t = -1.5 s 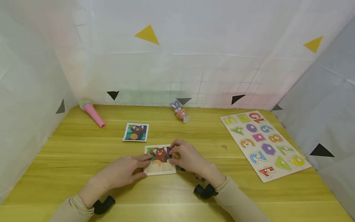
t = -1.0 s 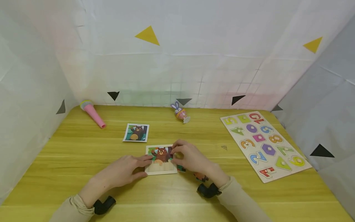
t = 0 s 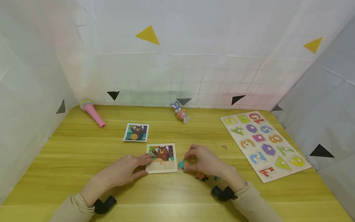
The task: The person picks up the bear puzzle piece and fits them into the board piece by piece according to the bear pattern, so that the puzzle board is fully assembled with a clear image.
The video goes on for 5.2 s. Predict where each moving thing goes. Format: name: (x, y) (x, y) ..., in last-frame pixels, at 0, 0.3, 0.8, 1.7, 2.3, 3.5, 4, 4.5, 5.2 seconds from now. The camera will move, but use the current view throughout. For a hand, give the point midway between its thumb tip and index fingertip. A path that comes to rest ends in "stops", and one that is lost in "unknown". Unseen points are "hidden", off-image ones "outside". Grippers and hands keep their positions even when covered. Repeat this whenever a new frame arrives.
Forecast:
teal corner puzzle piece: (181, 165) (182, 165) (183, 163) (182, 163) (181, 163) (153, 162) stops
left hand: (155, 166) (155, 165) (155, 165) (155, 166) (155, 166) (155, 164) (154, 171) (154, 172) (154, 175)
right hand: (187, 166) (186, 166) (188, 166) (188, 166) (187, 165) (160, 166) stops

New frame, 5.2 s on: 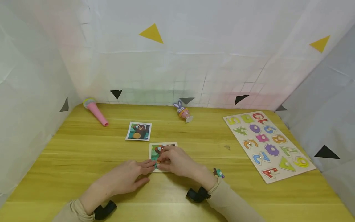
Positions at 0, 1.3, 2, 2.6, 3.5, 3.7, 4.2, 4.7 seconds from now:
left hand: (157, 174) (156, 171) (157, 173) (157, 169) (156, 165) stops

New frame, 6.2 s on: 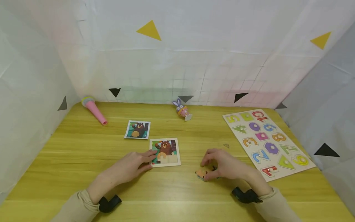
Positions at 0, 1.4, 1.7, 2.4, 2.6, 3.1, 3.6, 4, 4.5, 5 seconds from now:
orange and brown bear belly puzzle piece: (202, 173) (200, 168) (200, 167) (195, 164) (187, 163) (167, 159) (164, 159) stops
right hand: (205, 173) (205, 169) (205, 170) (201, 168) (194, 166) (176, 163) (172, 161) stops

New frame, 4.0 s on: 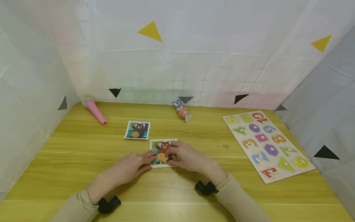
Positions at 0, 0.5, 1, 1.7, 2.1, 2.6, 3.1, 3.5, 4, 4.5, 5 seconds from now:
teal and brown corner puzzle piece: (217, 176) (217, 176) (217, 176) (217, 176) (217, 176) (217, 176) (217, 176) (217, 176) (216, 173) (215, 172) (209, 167)
left hand: (159, 162) (160, 163) (160, 163) (158, 164) (159, 163) (160, 164) (160, 166) (160, 167) (165, 166) stops
right hand: (170, 161) (169, 162) (170, 162) (171, 164) (171, 163) (171, 163) (193, 160) (212, 167) (217, 174) (217, 173) (211, 169)

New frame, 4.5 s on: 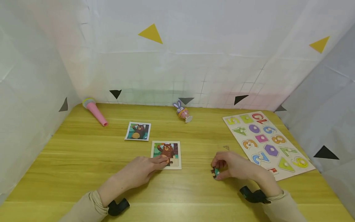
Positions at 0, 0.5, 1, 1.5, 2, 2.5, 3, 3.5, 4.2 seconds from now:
teal and brown corner puzzle piece: (215, 172) (210, 167) (194, 163) (182, 160) (176, 161) stops
right hand: (218, 174) (211, 170) (196, 165) (184, 162) (178, 161) (176, 161) (177, 162) (178, 161) (179, 166)

